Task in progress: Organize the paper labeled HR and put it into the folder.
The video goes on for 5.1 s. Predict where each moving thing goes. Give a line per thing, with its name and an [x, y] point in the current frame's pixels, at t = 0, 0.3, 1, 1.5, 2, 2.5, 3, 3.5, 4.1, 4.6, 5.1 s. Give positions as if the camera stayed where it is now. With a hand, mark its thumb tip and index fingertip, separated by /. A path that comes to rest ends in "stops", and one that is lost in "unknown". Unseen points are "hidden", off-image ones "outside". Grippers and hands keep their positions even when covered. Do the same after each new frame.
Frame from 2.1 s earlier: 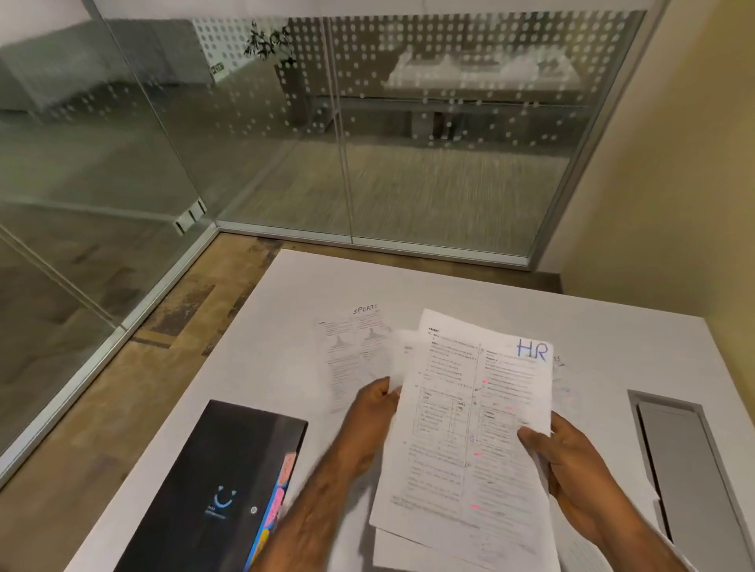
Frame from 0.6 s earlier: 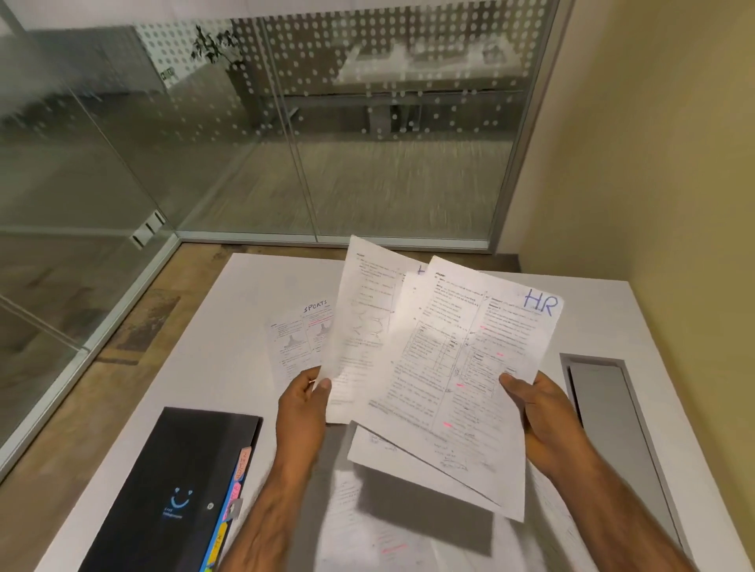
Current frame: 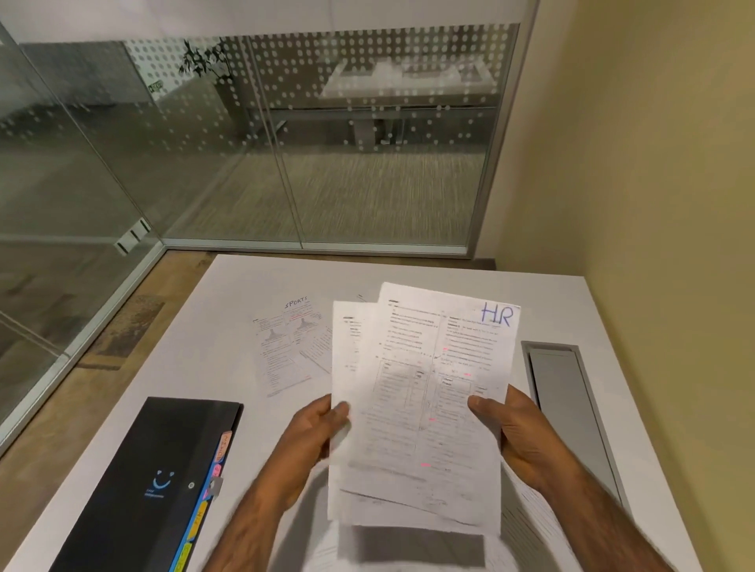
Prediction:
stack of papers labeled HR: [425, 413] [439, 416] [452, 445] [455, 448] [450, 448] [447, 446] [428, 448] [325, 460] [267, 523] [260, 541] [256, 537]
left hand: [352, 403]/[366, 401] [400, 416]/[399, 406] [408, 451]/[409, 442] [415, 453]/[419, 442] [417, 458]/[418, 448] [414, 459]/[408, 448] [390, 435]/[391, 433] [217, 456]/[235, 467] [201, 506]/[177, 458] [204, 502]/[186, 461] [207, 499]/[189, 461]
right hand: [468, 405]/[460, 379] [469, 427]/[469, 405] [492, 452]/[492, 427] [491, 451]/[487, 427] [487, 452]/[475, 430] [489, 447]/[483, 424] [478, 443]/[469, 435] [381, 460]/[373, 464] [311, 556]/[304, 560] outside outside

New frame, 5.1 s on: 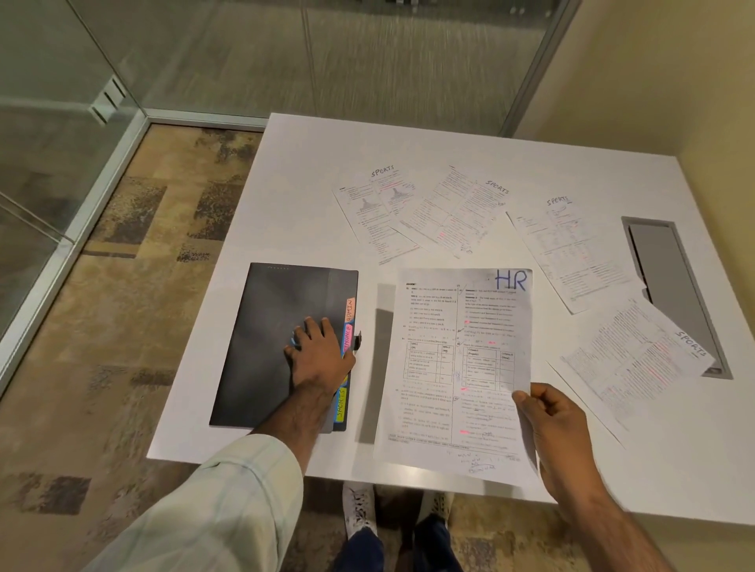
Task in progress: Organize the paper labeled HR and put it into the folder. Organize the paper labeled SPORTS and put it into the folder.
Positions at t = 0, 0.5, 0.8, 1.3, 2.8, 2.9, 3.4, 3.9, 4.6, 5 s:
stack of papers labeled HR: [458, 369] [458, 382] [457, 377] [434, 304] hidden hidden hidden hidden hidden hidden
black folder with colored tabs: [289, 344] [299, 342] [298, 343] [299, 342] [303, 338] [302, 339] stops
left hand: [350, 352]/[320, 321] [349, 331]/[333, 315] [344, 340]/[332, 323] [334, 314]/[331, 326] [342, 310]/[337, 312] [347, 320]/[341, 314] [386, 323]/[372, 311] [583, 348]/[575, 309] [627, 388]/[618, 331] [635, 387]/[622, 333]
right hand: [518, 395]/[511, 395] [517, 408]/[511, 408] [515, 403]/[508, 403] [479, 340]/[471, 336] [347, 338]/[342, 345] [363, 340]/[360, 346] [498, 359]/[505, 348] [650, 373]/[669, 372] [679, 355]/[723, 349] [692, 345]/[710, 344]

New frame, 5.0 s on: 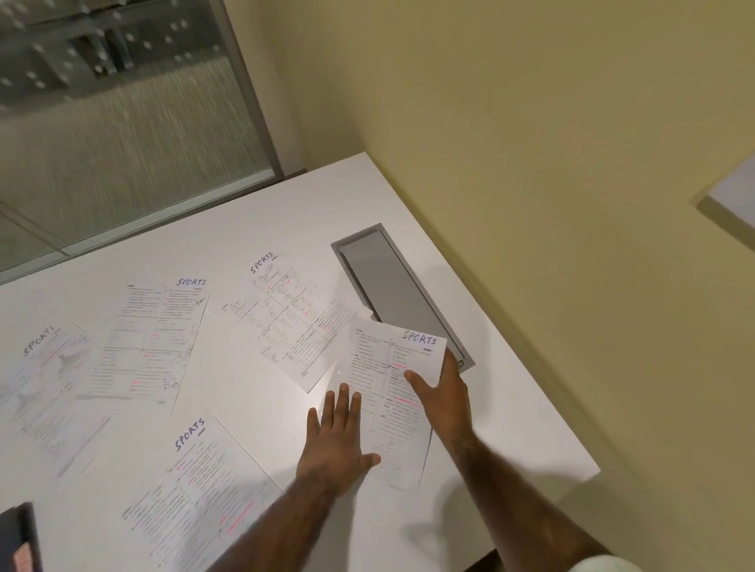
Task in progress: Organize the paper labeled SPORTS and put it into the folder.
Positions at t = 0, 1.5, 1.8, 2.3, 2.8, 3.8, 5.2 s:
paper sheet labeled SPORTS: [387, 401] outside outside [134, 539] [128, 539] hidden hidden
paper sheet labeled SPORTS: [203, 501] [203, 501] [223, 510] [210, 397] [201, 462] [225, 427] [280, 377]
left hand: [380, 448]/[351, 390] outside outside outside [73, 500]/[105, 476] [179, 464]/[177, 448] [97, 354]/[90, 355]
right hand: [405, 374]/[429, 353] [207, 483]/[188, 422] [221, 461]/[205, 426] [236, 324]/[232, 318] [228, 370]/[218, 368] [277, 403]/[251, 381] [308, 373]/[303, 362]

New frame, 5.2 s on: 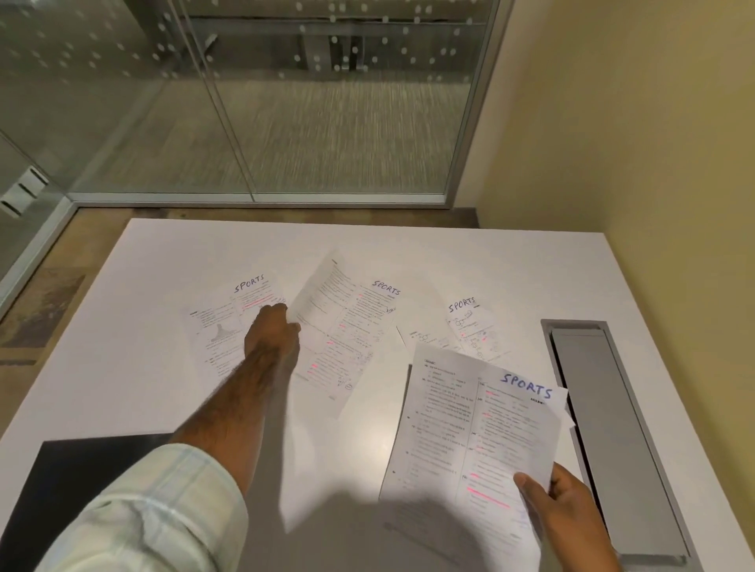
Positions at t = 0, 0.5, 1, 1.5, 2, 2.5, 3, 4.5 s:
paper sheet labeled SPORTS: [472, 460] [474, 455] [476, 444] hidden hidden hidden hidden hidden
paper sheet labeled SPORTS: [340, 328] [328, 353] [364, 464] [346, 456] [390, 471] [401, 449] [402, 438] [396, 479]
paper sheet labeled SPORTS with graphs: [230, 336] [230, 336] [230, 336] [230, 336] [230, 336] [237, 346] [210, 353] hidden
left hand: [296, 327]/[289, 324] [259, 382]/[274, 372] [310, 465]/[321, 439] [269, 390]/[270, 393] [231, 359]/[183, 331] [229, 360]/[204, 354] [204, 370]/[154, 366] [330, 501]/[338, 480]
right hand: [515, 479]/[515, 463] [516, 461]/[508, 442] [450, 453]/[436, 427] [411, 442]/[397, 420] [444, 465]/[452, 458] [454, 434]/[449, 439] [462, 438]/[448, 440] [453, 477]/[446, 451]

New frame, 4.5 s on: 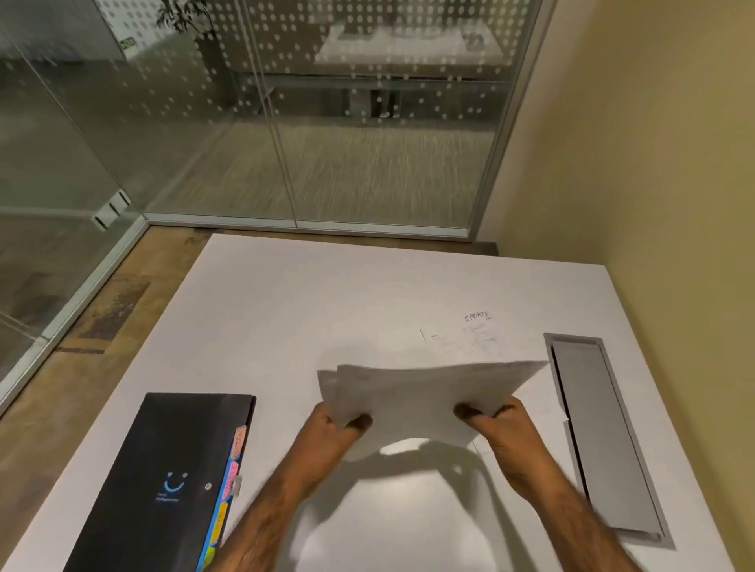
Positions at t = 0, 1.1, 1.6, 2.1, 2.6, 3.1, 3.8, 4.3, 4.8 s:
paper sheet labeled SPORTS: [419, 401] [374, 419] [360, 427] [364, 430] [387, 438] [382, 361] hidden hidden hidden
paper sheet labeled SPORTS: [470, 342] [470, 342] [490, 382] [492, 401] [542, 380] [465, 421] [478, 415] [456, 452] [454, 446]
left hand: [372, 420]/[378, 406] [337, 411]/[328, 396] [328, 425]/[310, 415] [333, 427]/[317, 414] [353, 427]/[349, 410] [419, 411]/[416, 397] [426, 426]/[430, 414] [415, 447]/[412, 437] [415, 447]/[411, 437]
right hand: [458, 413]/[453, 395] [510, 390]/[537, 385] [512, 405]/[545, 390] [515, 432]/[539, 418] [553, 425]/[555, 401] [505, 455]/[511, 441] [525, 433]/[517, 409] [500, 455]/[491, 440] [498, 450]/[488, 431]

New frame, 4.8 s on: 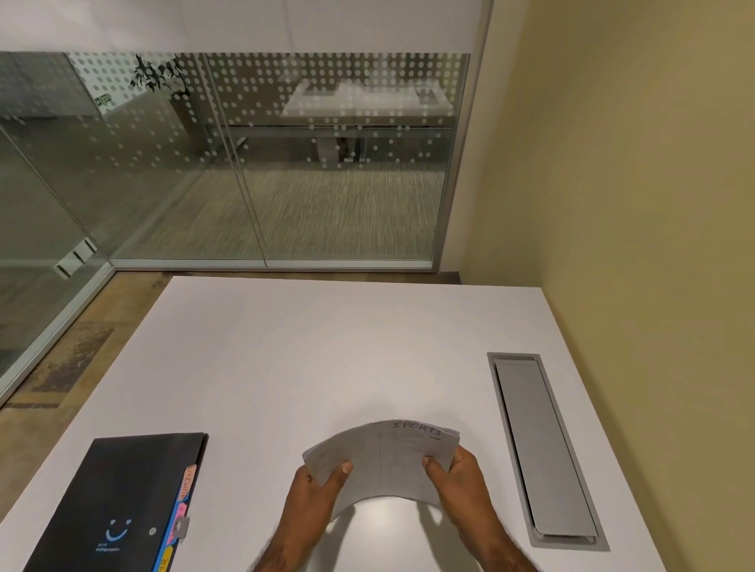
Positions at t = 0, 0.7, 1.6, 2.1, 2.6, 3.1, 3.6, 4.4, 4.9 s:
paper sheet labeled SPORTS: [382, 460] [383, 466] [353, 494] [250, 525] outside outside outside outside outside
left hand: [349, 465]/[346, 456] [353, 477]/[350, 467] [313, 483]/[320, 469] [160, 525]/[184, 530] outside outside/[114, 567] outside/[141, 536] outside/[145, 539] outside/[148, 539]
right hand: [427, 462]/[417, 444] [430, 471]/[418, 453] [403, 489]/[394, 485] [309, 540]/[305, 547] outside outside outside outside outside

